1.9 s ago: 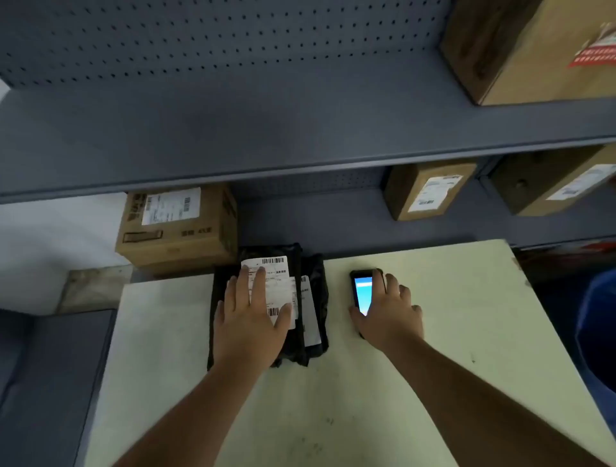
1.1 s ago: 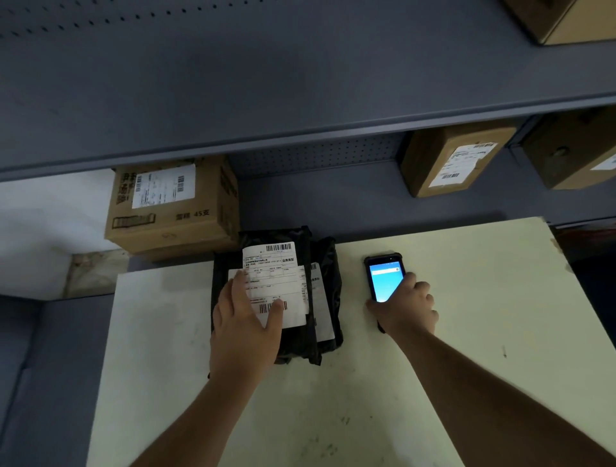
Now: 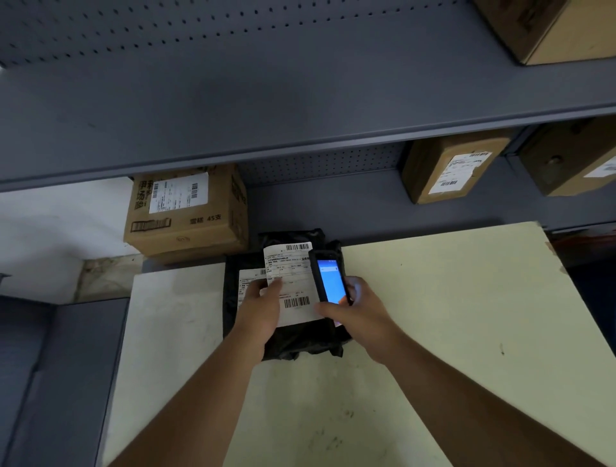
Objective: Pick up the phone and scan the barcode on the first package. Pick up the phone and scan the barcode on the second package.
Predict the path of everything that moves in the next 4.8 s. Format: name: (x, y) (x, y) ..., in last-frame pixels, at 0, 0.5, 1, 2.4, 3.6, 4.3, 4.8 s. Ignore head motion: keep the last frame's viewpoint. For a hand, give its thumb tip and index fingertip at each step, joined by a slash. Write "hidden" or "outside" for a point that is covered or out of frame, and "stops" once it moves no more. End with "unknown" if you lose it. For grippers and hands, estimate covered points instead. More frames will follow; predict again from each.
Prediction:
black handheld phone scanner: (332, 291) (340, 299) (362, 333) (367, 379) (534, 359) (546, 360) (474, 351)
black package with white label: (296, 293) (302, 307) (273, 288) (274, 279) (421, 298) (443, 284) (443, 285)
left hand: (275, 277)/(274, 278) (297, 300)/(299, 298) (269, 295)/(270, 285) (272, 292)/(251, 269) (420, 301)/(419, 298) (436, 279)/(434, 284) (356, 277)/(330, 259)
right hand: (315, 307)/(335, 279) (326, 327)/(343, 287) (351, 366)/(370, 320) (349, 422)/(377, 373) (533, 390)/(535, 358) (544, 384)/(542, 356) (471, 381)/(471, 344)

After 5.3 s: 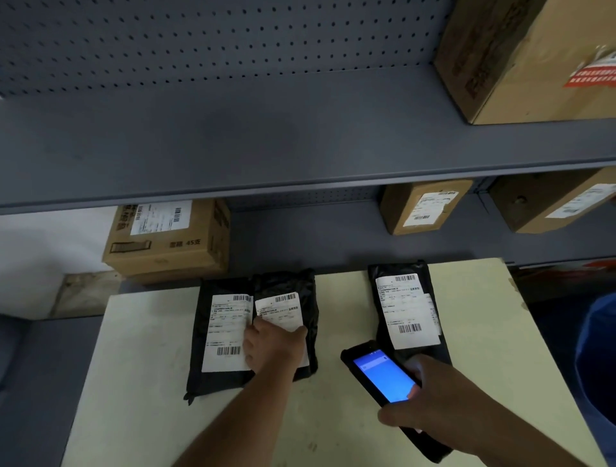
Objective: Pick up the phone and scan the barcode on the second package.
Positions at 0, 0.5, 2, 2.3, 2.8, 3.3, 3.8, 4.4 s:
black handheld phone scanner: (394, 393) (409, 396) (363, 419) (328, 433) (320, 449) (347, 435) (400, 411) (426, 395)
black package with white label: (284, 325) (304, 327) (284, 311) (267, 312) (261, 321) (283, 325) (324, 327) (340, 323)
left hand: (305, 327)/(255, 320) (326, 324)/(272, 322) (279, 309)/(269, 300) (260, 309)/(250, 299) (254, 316)/(246, 307) (276, 318)/(272, 311) (320, 318)/(316, 318) (337, 312)/(334, 320)
right hand: (381, 425)/(394, 384) (393, 422)/(406, 380) (346, 451)/(375, 414) (302, 466)/(342, 429) outside/(333, 442) outside/(357, 429) (380, 438)/(404, 403) (411, 417)/(436, 394)

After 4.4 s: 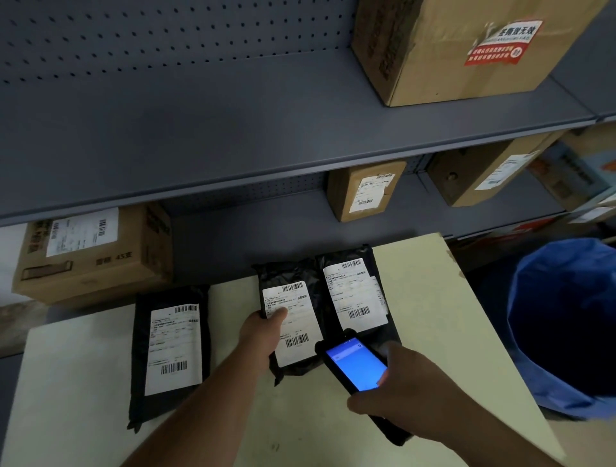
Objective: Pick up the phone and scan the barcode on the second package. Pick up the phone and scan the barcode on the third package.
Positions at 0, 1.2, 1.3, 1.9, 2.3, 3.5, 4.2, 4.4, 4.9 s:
black handheld phone scanner: (367, 377) (263, 350) (258, 352) (258, 344) (272, 347) (242, 435) (241, 438) (247, 433) (304, 399)
black package with white label: (171, 351) (175, 348) (176, 348) (184, 343) (195, 345) (175, 336) (177, 332) (177, 331) (233, 316)
left hand: (286, 308)/(286, 315) (172, 346)/(125, 357) (178, 343)/(139, 354) (203, 336)/(153, 344) (207, 338)/(157, 333) (166, 352)/(142, 331) (168, 349)/(143, 328) (170, 347)/(144, 327) (225, 318)/(211, 306)
right hand: (353, 403)/(377, 374) (248, 381)/(276, 333) (245, 382)/(272, 337) (244, 375)/(269, 331) (258, 380)/(284, 334) outside/(260, 426) outside/(259, 428) outside/(265, 423) (289, 426)/(319, 389)

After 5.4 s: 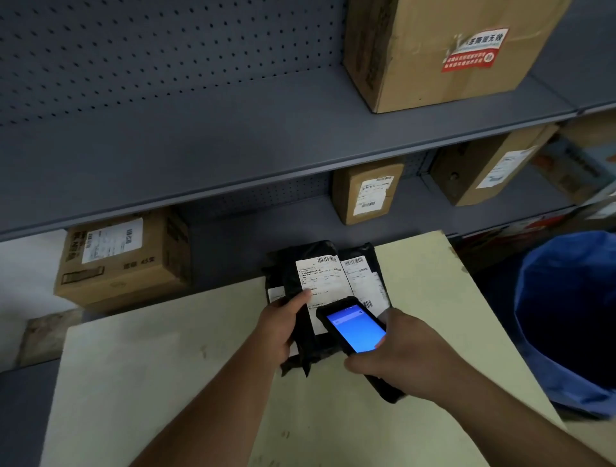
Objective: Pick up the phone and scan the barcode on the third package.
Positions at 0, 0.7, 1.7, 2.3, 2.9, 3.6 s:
black handheld phone scanner: (363, 341) (383, 338) (377, 328) (426, 313) (435, 315) (434, 316)
black package with white label: (317, 300) (333, 295) stops
left hand: (312, 292)/(312, 294) (324, 287)/(324, 289) (292, 314)/(282, 295) (310, 312)/(306, 295) (305, 318)/(300, 298) (296, 324)/(290, 306)
right hand: (348, 362)/(376, 343) (371, 355)/(393, 337) (368, 347)/(394, 328) (412, 332)/(437, 308) (422, 333)/(449, 311) (422, 330)/(452, 308)

